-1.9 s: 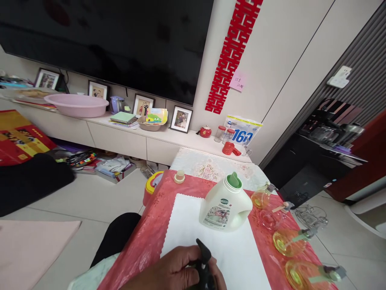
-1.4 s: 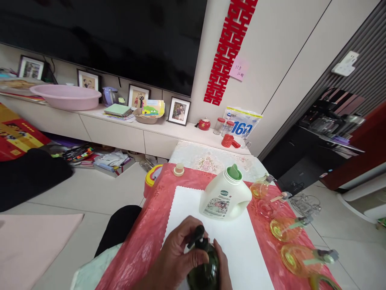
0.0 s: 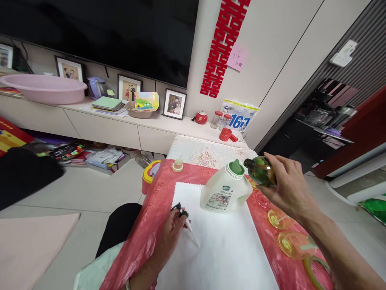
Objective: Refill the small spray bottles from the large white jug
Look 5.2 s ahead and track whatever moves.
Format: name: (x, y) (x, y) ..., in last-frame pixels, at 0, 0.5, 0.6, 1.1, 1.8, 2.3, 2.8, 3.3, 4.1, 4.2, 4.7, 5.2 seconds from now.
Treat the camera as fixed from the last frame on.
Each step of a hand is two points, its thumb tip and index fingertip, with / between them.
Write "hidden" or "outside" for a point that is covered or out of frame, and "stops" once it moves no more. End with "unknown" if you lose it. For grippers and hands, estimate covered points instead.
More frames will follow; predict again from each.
dark green bottle: (262, 172) (257, 168) (257, 168) (257, 167) (257, 168) (257, 167) (257, 165) (256, 163) (255, 158) (255, 157) (257, 155) (258, 155)
right hand: (263, 179)/(265, 155) (261, 176)/(258, 154) (262, 175)/(257, 153) (266, 176)/(256, 153) (265, 176)/(254, 154) (267, 175)/(253, 154) (269, 172)/(251, 153) (269, 171)/(248, 154) (266, 162)/(245, 153) (263, 162)/(245, 152) (266, 159)/(246, 150) (265, 159)/(247, 150)

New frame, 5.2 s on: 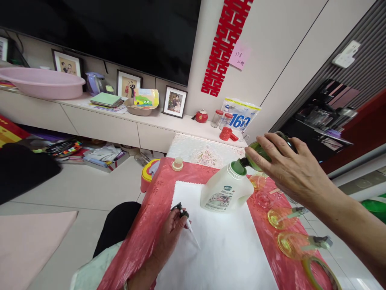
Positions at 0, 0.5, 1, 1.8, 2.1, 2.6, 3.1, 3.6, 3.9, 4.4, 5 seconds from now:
dark green bottle: (261, 155) (261, 155) (278, 197) (225, 264) (219, 265) (213, 271) (212, 274) (211, 274) (211, 277) outside outside
black pump head with white tube: (183, 213) (183, 213) (183, 212) (183, 217) (187, 225) (188, 231) (189, 232) (193, 239) (196, 241) (199, 245) (198, 246)
left hand: (186, 214)/(185, 212) (186, 214)/(185, 212) (188, 214)/(186, 211) (187, 216)/(184, 216) (192, 228)/(187, 223) (195, 237)/(191, 226) (195, 238)/(192, 226) (199, 247)/(196, 234) (200, 251)/(199, 236) (203, 257)/(203, 242) (202, 256)/(204, 243)
right hand: (268, 159)/(250, 150) (266, 159)/(249, 150) (271, 207)/(279, 171) (226, 281)/(228, 241) (217, 280)/(225, 242) (211, 284)/(220, 245) (209, 286)/(218, 247) (206, 287)/(218, 246) outside/(219, 246) outside/(211, 258) (225, 275)/(206, 263)

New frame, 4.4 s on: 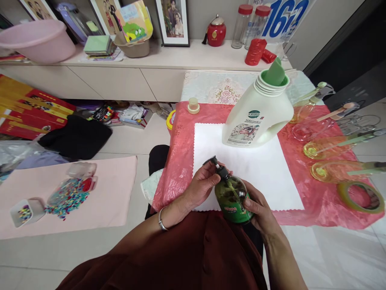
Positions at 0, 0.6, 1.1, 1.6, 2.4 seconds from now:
dark green bottle: (233, 199) (235, 199) (227, 179) (228, 179) (225, 186)
black pump head with white tube: (220, 168) (218, 169) (204, 159) stops
left hand: (223, 176)/(223, 167) (222, 175)/(225, 168) (209, 161)/(208, 156) (211, 162)/(209, 156) (211, 167)/(212, 159)
right hand: (243, 199)/(233, 178) (246, 189)/(228, 181) (228, 198)/(249, 170) (237, 195)/(249, 169) (237, 194)/(245, 169)

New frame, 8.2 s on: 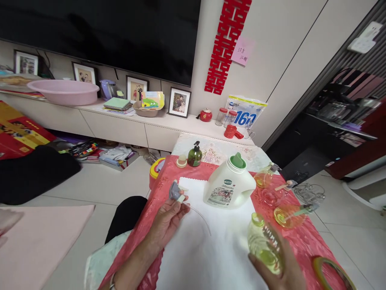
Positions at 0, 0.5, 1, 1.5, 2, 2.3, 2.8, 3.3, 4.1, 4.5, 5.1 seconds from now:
ribbed pale yellow bottle: hidden (271, 175) (263, 166) (262, 163) (262, 162) (261, 161) (259, 159) (258, 157) (262, 157) (272, 220) (233, 258)
grey trigger spray head: (177, 193) (182, 205) (182, 204) (182, 204) (183, 204) (182, 204) (183, 204) (183, 204) (182, 204) (181, 203) (180, 200)
left hand: (180, 201)/(181, 194) (184, 215)/(188, 206) (184, 215)/(188, 205) (185, 215)/(188, 206) (186, 215)/(188, 206) (185, 215)/(188, 206) (185, 215)/(188, 206) (185, 214)/(188, 206) (185, 215)/(188, 206) (186, 212)/(187, 205) (186, 206)/(184, 205)

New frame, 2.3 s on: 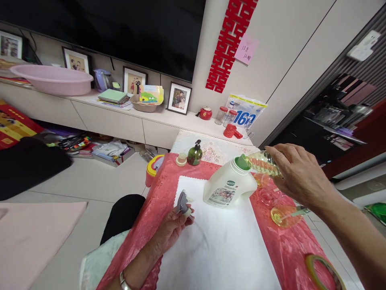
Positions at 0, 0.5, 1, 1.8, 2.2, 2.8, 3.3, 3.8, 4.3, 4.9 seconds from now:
ribbed pale yellow bottle: (265, 164) (263, 162) (262, 159) (267, 159) (275, 222) (234, 258) (223, 256) (221, 259) (220, 261) (218, 271)
grey trigger spray head: (183, 204) (183, 203) (183, 204) (183, 204) (182, 203) (181, 200) (195, 213) (199, 219) stops
left hand: (186, 215)/(188, 206) (186, 215)/(188, 206) (186, 214)/(188, 206) (186, 216)/(188, 206) (187, 213)/(187, 204) (188, 207)/(185, 205) (204, 228)/(201, 215) (208, 237)/(206, 222) (209, 240)/(208, 226) (208, 240)/(206, 228)
right hand: (280, 170)/(268, 150) (280, 166)/(265, 148) (281, 159)/(263, 146) (285, 161)/(271, 146) (269, 234)/(273, 201) (230, 270)/(239, 239) (218, 270)/(229, 237) (216, 273)/(228, 239) (216, 276)/(228, 242) (212, 282)/(221, 247)

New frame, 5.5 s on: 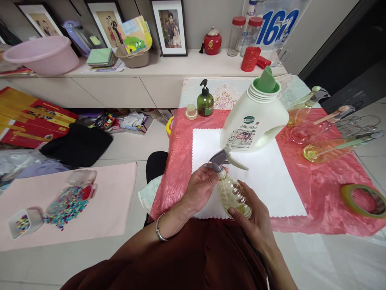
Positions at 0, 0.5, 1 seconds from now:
ribbed pale yellow bottle: (233, 198) (231, 208) (229, 207)
grey trigger spray head: (221, 160) (218, 170) (211, 169)
right hand: (230, 204)/(238, 181) (242, 209)/(230, 188) (236, 210)/(227, 186)

